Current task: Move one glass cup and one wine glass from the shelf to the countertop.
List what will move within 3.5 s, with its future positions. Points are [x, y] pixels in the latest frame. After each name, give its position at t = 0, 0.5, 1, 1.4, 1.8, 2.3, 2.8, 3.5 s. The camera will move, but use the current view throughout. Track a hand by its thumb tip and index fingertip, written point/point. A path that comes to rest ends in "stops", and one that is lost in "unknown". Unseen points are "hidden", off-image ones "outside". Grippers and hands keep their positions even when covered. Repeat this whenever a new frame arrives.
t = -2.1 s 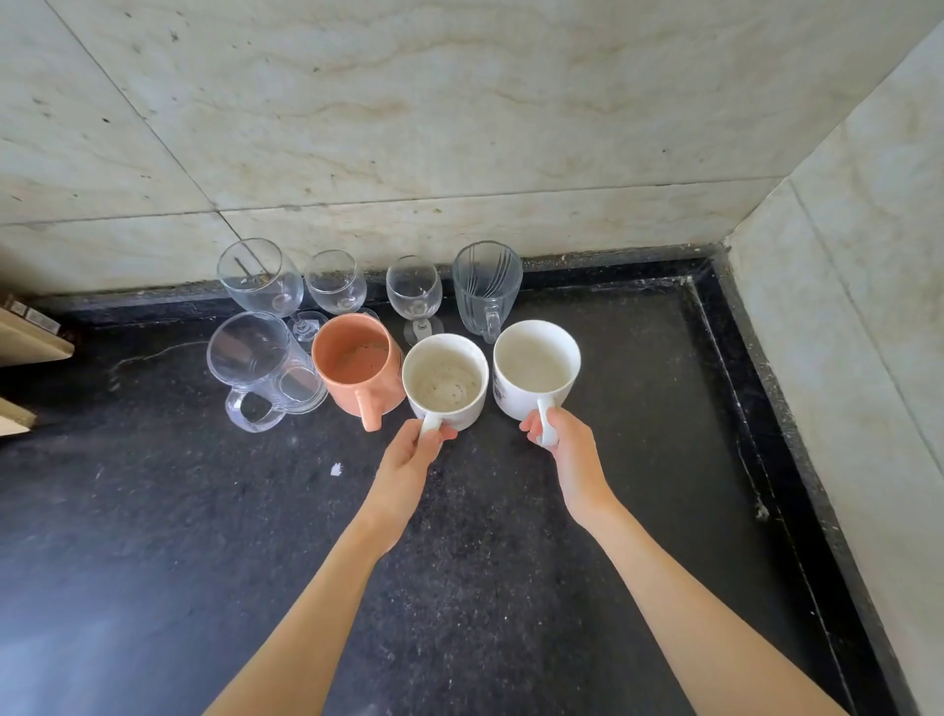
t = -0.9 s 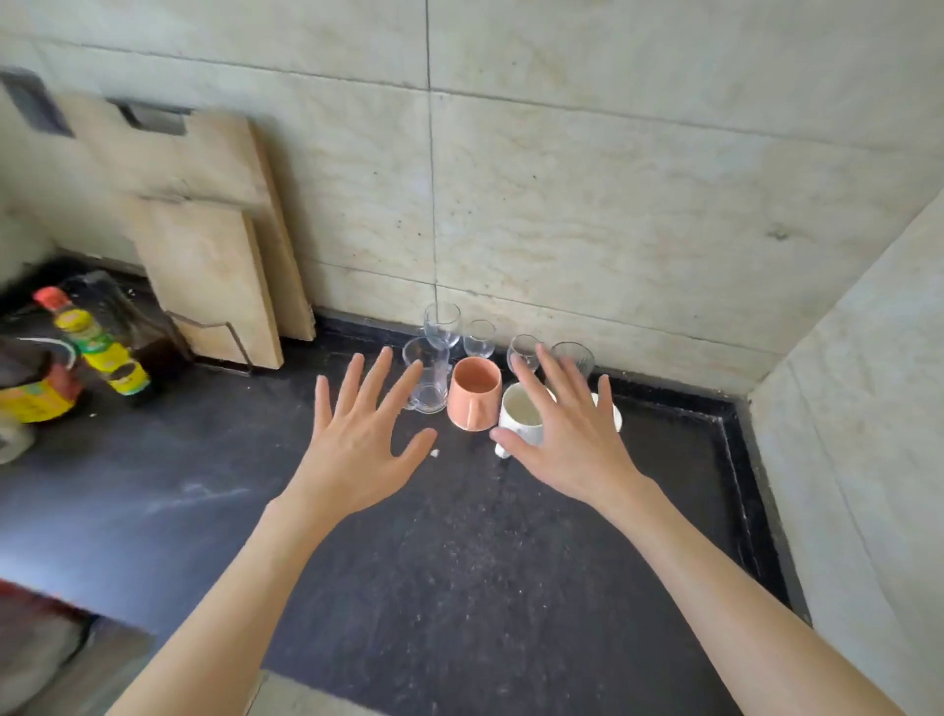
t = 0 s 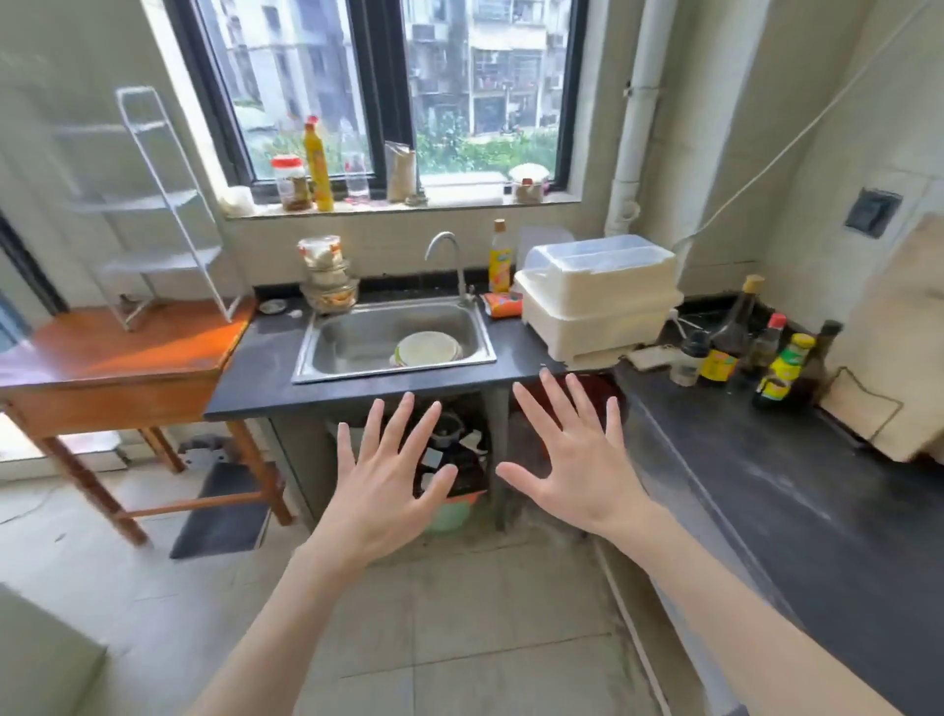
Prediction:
patterned glass mug: hidden hidden [76, 175] [76, 175] [76, 175] [76, 175] [76, 173] [56, 177]
left hand: [449, 461]/[434, 395] [83, 437]/[68, 386] outside [6, 274]/outside [6, 211]/[3, 191] [50, 175]/[53, 168] [70, 171]/[83, 179] [41, 171]/[40, 185]
right hand: [497, 462]/[515, 378] [151, 415]/[164, 347] [60, 302]/[69, 253] [52, 261]/[64, 222] [48, 197]/[57, 164] [53, 103]/[67, 89] [52, 80]/[72, 86] [30, 77]/[50, 76]

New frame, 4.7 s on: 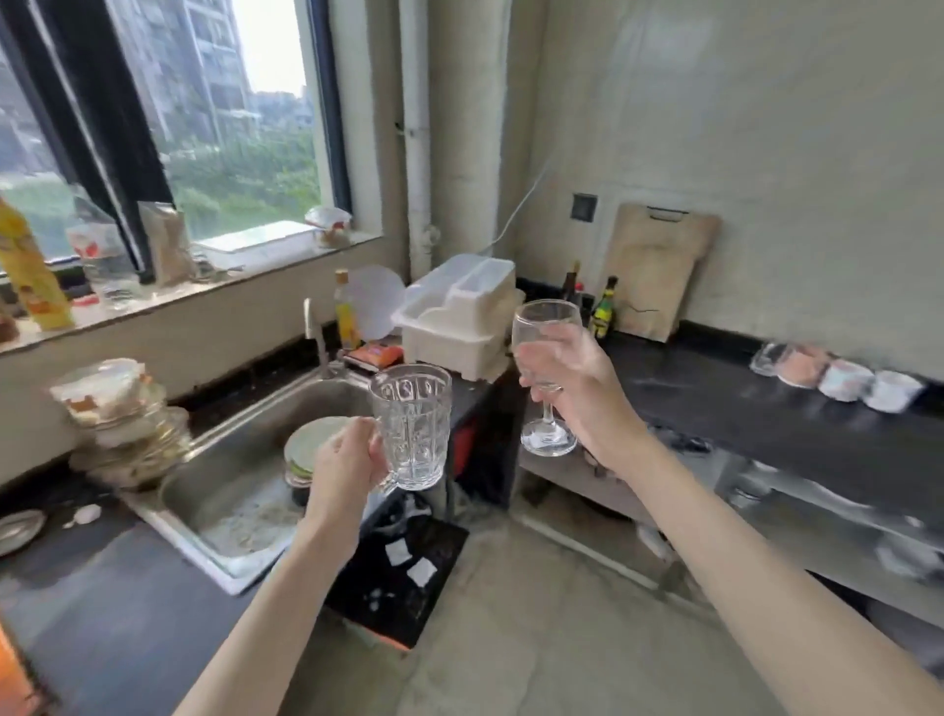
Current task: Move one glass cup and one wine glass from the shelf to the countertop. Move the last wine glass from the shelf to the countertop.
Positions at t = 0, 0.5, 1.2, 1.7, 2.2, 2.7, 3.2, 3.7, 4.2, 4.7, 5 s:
patterned glass mug: [413, 425] [684, 384] [782, 337] [787, 348] [772, 366] [770, 370] [769, 370] [769, 370] [769, 370] hidden hidden
clear wine glass: [547, 372] [821, 381] [868, 337] [857, 355] [819, 367] [811, 374] [809, 375] [809, 375] [809, 375] hidden hidden
left hand: [371, 429]/[370, 448] [663, 371]/[663, 382] [768, 321]/[769, 329] [794, 346]/[793, 353] [776, 366]/[782, 370] [775, 365]/[779, 374] [768, 349]/[753, 349] [775, 298]/[767, 277] [739, 321]/[714, 296] [639, 449]/[597, 408] [516, 615]/[463, 574]
right hand: [514, 354]/[529, 328] [800, 355]/[811, 349] [852, 322]/[868, 315] [846, 345]/[859, 341] [810, 365]/[815, 357] [803, 369]/[811, 364] [823, 352]/[836, 346] [805, 305]/[807, 287] [761, 331]/[738, 299] [666, 429]/[604, 376] [552, 544]/[473, 466]

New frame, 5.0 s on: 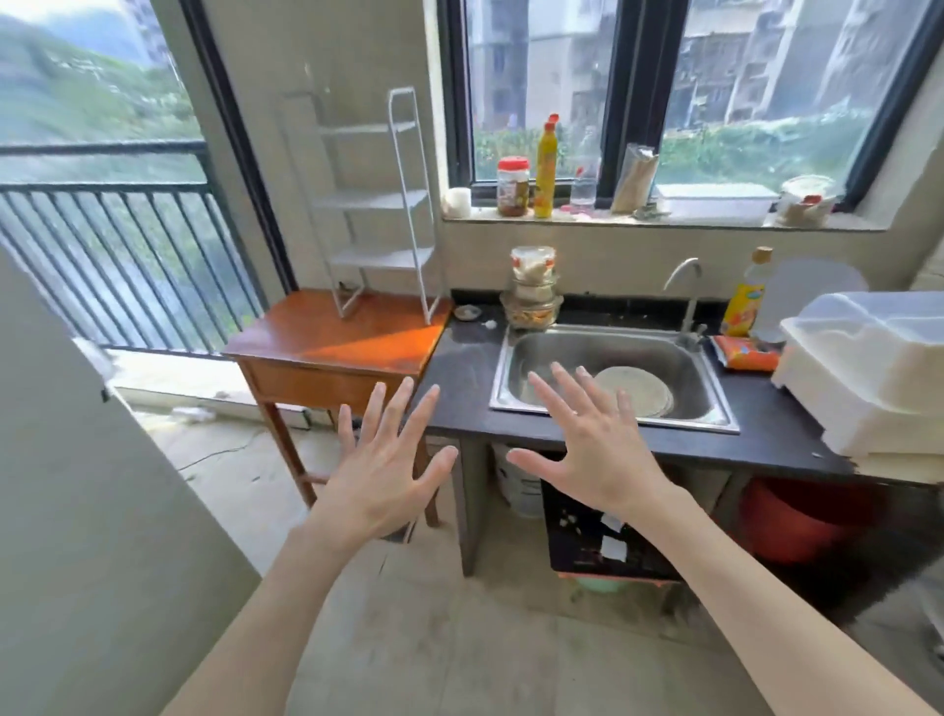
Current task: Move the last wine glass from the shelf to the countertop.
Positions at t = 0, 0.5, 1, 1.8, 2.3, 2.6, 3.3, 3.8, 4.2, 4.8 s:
clear wine glass: [317, 95] [317, 95] [317, 95] [317, 95] [322, 89] [335, 69] [555, 146] outside hidden hidden
left hand: [448, 443]/[434, 379] [330, 315]/[316, 278] [311, 217]/[301, 192] [286, 104]/[284, 83] [287, 101]/[292, 90] [300, 93]/[299, 72] [486, 176]/[510, 139] [877, 344]/outside outside unknown
right hand: [509, 448]/[529, 366] [372, 308]/[385, 259] [339, 197]/[348, 163] [306, 77]/[331, 73] [306, 79]/[325, 85] [318, 55]/[342, 55] [533, 121]/[577, 106] outside unknown

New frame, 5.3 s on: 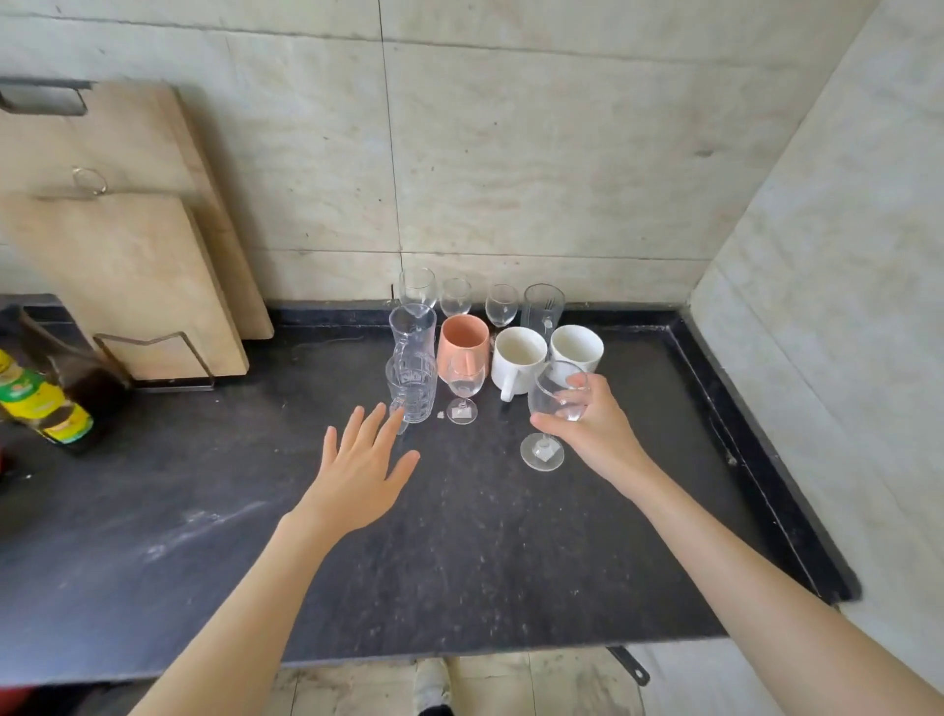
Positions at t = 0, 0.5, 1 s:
clear wine glass: [553, 410] [522, 398] [524, 397]
left hand: [411, 447]/[398, 400] [394, 479]/[370, 438] [410, 459]/[377, 425]
right hand: [531, 413]/[562, 376] [504, 407]/[524, 379] [502, 405]/[526, 375]

